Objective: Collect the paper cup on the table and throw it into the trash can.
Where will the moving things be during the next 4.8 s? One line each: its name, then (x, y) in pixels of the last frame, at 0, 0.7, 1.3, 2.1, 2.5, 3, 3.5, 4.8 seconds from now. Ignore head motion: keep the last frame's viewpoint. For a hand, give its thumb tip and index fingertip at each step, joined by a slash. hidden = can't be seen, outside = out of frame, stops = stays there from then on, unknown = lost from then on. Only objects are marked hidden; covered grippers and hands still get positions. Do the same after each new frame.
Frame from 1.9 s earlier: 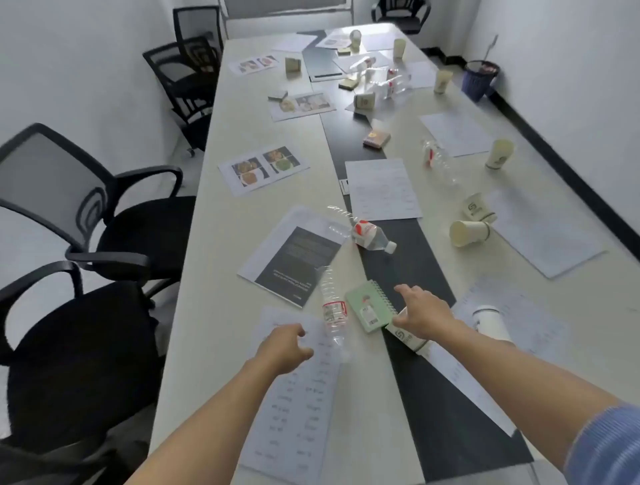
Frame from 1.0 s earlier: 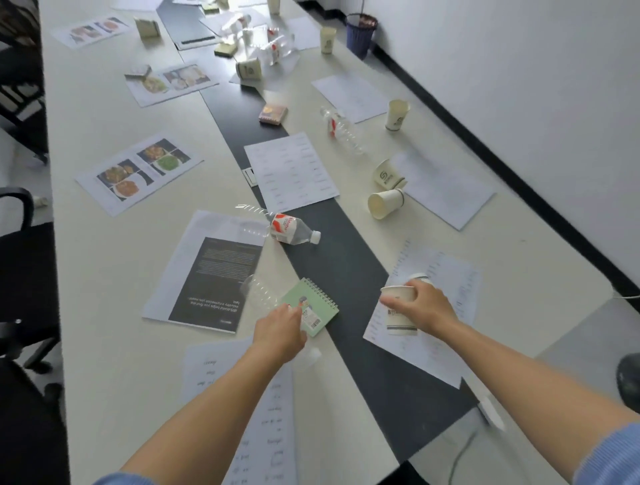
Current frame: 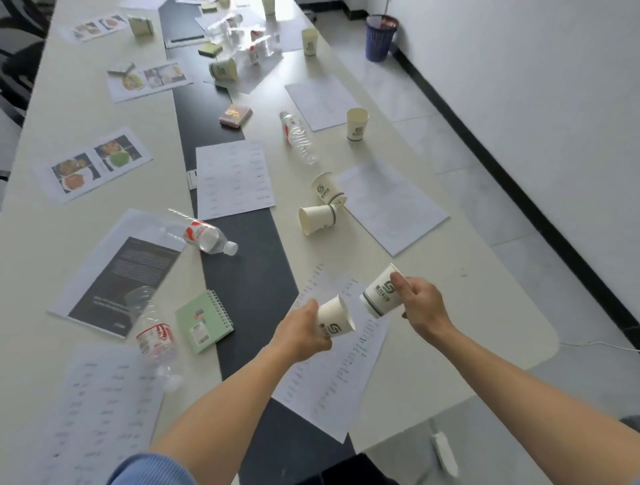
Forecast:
white paper cup: (384, 291) (287, 291) hidden hidden hidden hidden hidden hidden
white paper cup: (333, 318) (286, 298) (288, 292) (354, 290) (402, 256) (458, 229) (401, 235) (380, 204)
white paper cup: (317, 218) (317, 218) (309, 219) (377, 266) hidden hidden hidden hidden
white paper cup: (328, 190) (328, 190) (328, 190) (328, 190) (328, 190) (328, 190) (328, 190) (377, 165)
left hand: (327, 342)/(320, 318) (284, 329)/(269, 302) (298, 305)/(279, 288) (371, 319)/(351, 295) (423, 284)/(405, 259) (497, 244)/(471, 230) (438, 240)/(415, 241) (411, 187)/(393, 201)
right hand: (394, 272)/(397, 300) (292, 281)/(284, 269) (321, 223)/(299, 203) (383, 267)/(375, 266) (449, 228)/(438, 245) (515, 179)/(504, 192) (430, 182)/(426, 185) (374, 151)/(377, 166)

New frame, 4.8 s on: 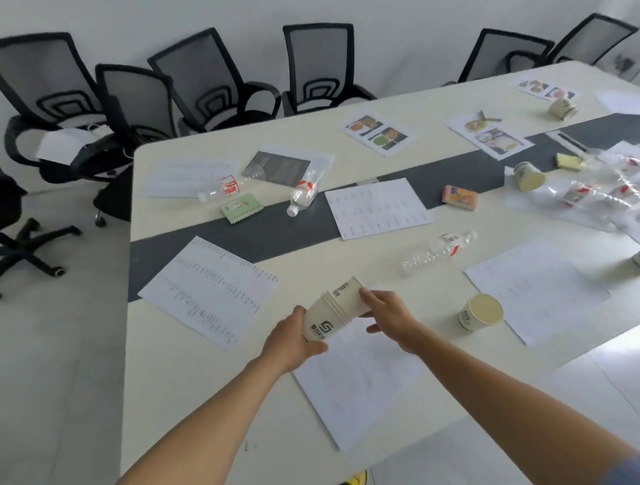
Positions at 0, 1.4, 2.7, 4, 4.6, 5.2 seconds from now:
white paper cup: (322, 320) (457, 289) (628, 251) (547, 208) (582, 194) outside
white paper cup: (480, 312) (490, 268) hidden hidden hidden hidden
white paper cup: (636, 260) (636, 260) outside hidden hidden hidden
white paper cup: (528, 176) (528, 176) (528, 176) (528, 176) (584, 174) hidden
left hand: (329, 345)/(310, 322) (464, 313)/(445, 289) (639, 269)/(613, 252) (558, 220)/(538, 208) (595, 208)/(573, 193) outside
right hand: (362, 289)/(351, 301) (503, 246)/(495, 247) outside (558, 179)/(547, 176) (622, 166)/(616, 160) outside

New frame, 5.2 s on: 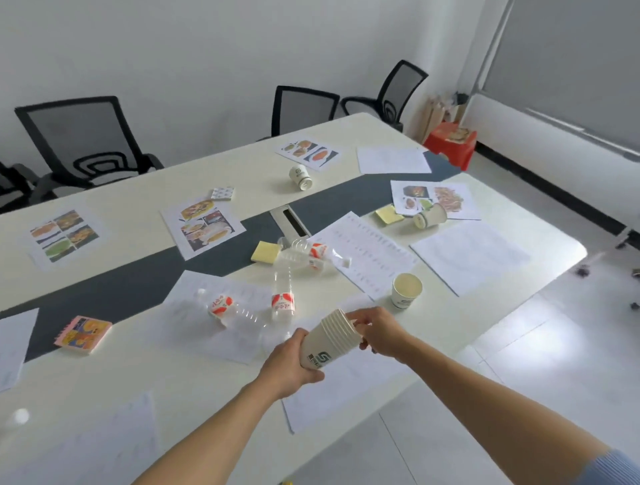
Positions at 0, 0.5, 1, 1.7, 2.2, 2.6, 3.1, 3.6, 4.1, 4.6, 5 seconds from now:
white paper cup: (323, 346) (345, 316) (364, 276) (413, 235) (387, 230) (359, 214) (320, 212) (315, 215) (371, 202) (470, 214) (636, 256)
white paper cup: (405, 290) (406, 291) (398, 255) hidden hidden hidden hidden hidden hidden hidden hidden
white paper cup: (430, 216) (430, 216) (430, 216) (429, 217) (393, 214) hidden hidden hidden hidden hidden hidden
white paper cup: (301, 177) (301, 177) (301, 177) (301, 177) (301, 177) (301, 177) (303, 177) (310, 194) (370, 195) hidden hidden
left hand: (325, 377)/(314, 343) (348, 341)/(337, 318) (369, 292)/(358, 273) (422, 247)/(406, 236) (400, 241)/(381, 232) (370, 224)/(353, 215) (330, 220)/(314, 213) (326, 221)/(309, 215) (382, 212)/(366, 202) (473, 230)/(461, 214) (618, 252)/(613, 248)
right hand: (366, 326)/(339, 324) (406, 301)/(409, 268) (404, 239)/(409, 237) (433, 198)/(436, 199) (414, 191)/(406, 190) (373, 187)/(363, 188) (317, 170)/(313, 159) (312, 172)/(316, 177) (389, 169)/(387, 177) (495, 191)/(484, 190) outside

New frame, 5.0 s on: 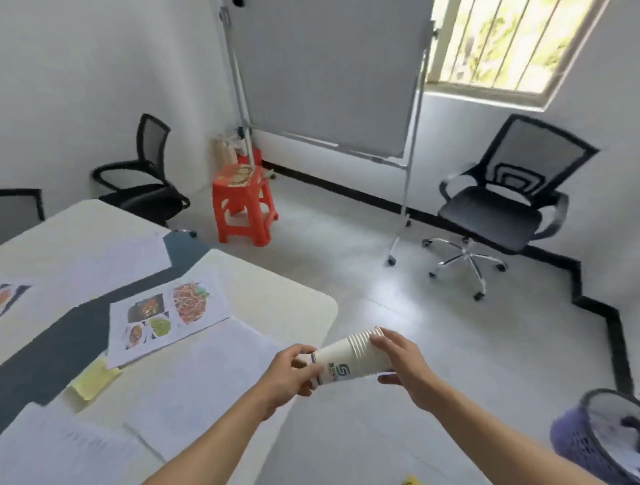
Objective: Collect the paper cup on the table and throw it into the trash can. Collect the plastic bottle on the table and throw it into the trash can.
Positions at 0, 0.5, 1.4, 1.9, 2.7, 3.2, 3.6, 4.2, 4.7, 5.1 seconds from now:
white paper cup: (340, 362) (614, 388) outside (634, 463) outside stops
left hand: (321, 369)/(319, 358) (584, 372)/(576, 374) outside (601, 424)/(592, 410) outside (617, 342)/(599, 336) (503, 370)/(480, 360) (264, 382)/(248, 380) outside outside
right hand: (373, 337)/(369, 333) outside outside (637, 452)/outside outside outside (571, 324)/(547, 317) (341, 277)/(322, 270) (172, 355)/(145, 352) outside

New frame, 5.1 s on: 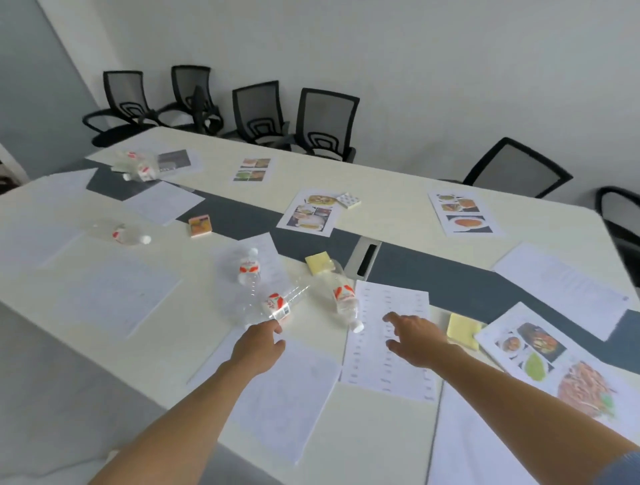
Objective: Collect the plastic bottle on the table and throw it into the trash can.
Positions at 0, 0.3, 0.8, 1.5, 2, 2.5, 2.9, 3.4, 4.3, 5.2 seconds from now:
clear plastic bottle with red label: (280, 304) (280, 304) (284, 307) (499, 374) hidden hidden hidden hidden hidden hidden
clear plastic bottle with red label: (344, 297) (344, 297) (339, 304) (579, 443) hidden hidden hidden hidden hidden hidden
left hand: (282, 341)/(279, 332) (254, 318)/(245, 307) (265, 331)/(258, 332) (476, 397)/(443, 390) outside unknown
right hand: (386, 336)/(384, 314) (341, 306)/(349, 282) (334, 329)/(354, 308) outside unknown

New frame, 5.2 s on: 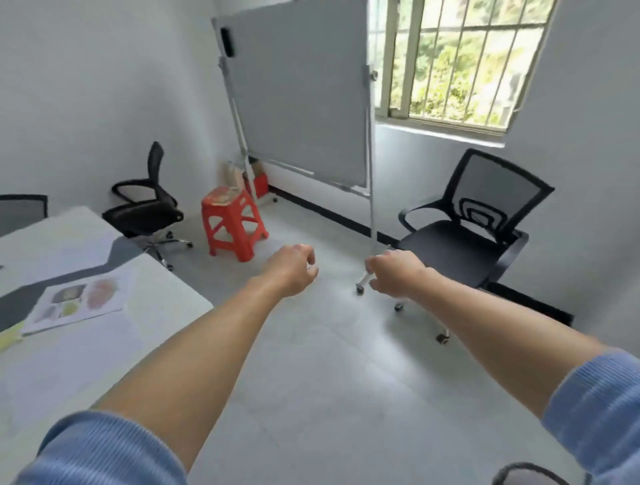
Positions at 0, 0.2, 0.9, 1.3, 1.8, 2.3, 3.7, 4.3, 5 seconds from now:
left hand: (317, 264)/(312, 262) (167, 273)/(166, 273) outside outside outside outside outside outside outside
right hand: (373, 278)/(372, 270) (241, 269)/(244, 260) outside outside outside outside outside outside outside

